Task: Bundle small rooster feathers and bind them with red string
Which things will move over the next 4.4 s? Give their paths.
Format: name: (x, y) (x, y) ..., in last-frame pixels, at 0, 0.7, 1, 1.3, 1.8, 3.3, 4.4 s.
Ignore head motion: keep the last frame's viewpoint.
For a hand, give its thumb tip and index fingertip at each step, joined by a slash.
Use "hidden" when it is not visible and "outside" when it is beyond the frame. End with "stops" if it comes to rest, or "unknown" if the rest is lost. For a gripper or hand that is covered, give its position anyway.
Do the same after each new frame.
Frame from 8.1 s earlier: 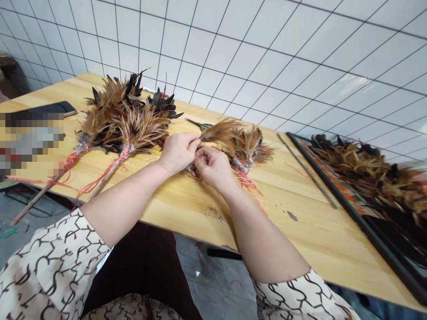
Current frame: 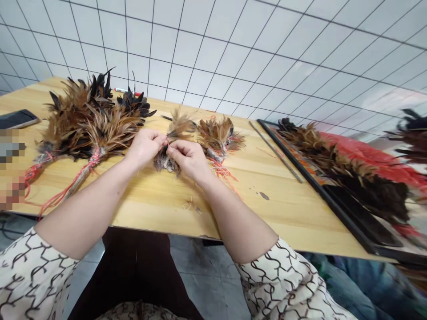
small bunch of brown feathers: (179, 126) (194, 130) (178, 129) (183, 146) (185, 124) (183, 125) (188, 125)
piece of red string: (167, 145) (179, 148) (165, 148) (170, 150) (171, 145) stops
left hand: (165, 138)/(163, 147) (181, 147)/(176, 152) (164, 141)/(161, 149) (166, 154)/(165, 161) (173, 140)/(169, 148) (171, 140)/(166, 147) (172, 142)/(166, 143)
right hand: (167, 149)/(170, 156) (173, 145)/(180, 150) (166, 151)/(167, 161) (174, 151)/(170, 160) (168, 148)/(173, 155) stops

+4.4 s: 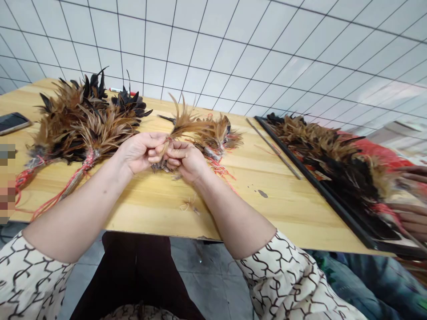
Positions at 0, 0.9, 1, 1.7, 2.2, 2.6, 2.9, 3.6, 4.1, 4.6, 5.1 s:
small bunch of brown feathers: (182, 124) (176, 123) (176, 123) (184, 136) (165, 116) (161, 111) (169, 119) (175, 125) (177, 129) (175, 132) (179, 130)
piece of red string: (167, 147) (161, 146) (161, 146) (165, 158) (159, 145) (158, 143) (163, 144) (166, 143) stops
left hand: (167, 142)/(160, 144) (166, 139)/(161, 141) (166, 138)/(161, 142) (166, 152)/(165, 149) (154, 134)/(156, 132) (152, 132)/(153, 131) (159, 138)/(160, 137) (162, 140)/(163, 141) (164, 150)/(167, 146) stops
right hand: (161, 150)/(169, 155) (155, 146)/(163, 155) (158, 144)/(164, 155) (184, 133)/(187, 138) (182, 130)/(186, 139) (173, 148)/(178, 149) (165, 146)/(167, 149) (169, 138)/(173, 153) (171, 133)/(168, 145) (171, 132)/(170, 145) (171, 133)/(171, 145)

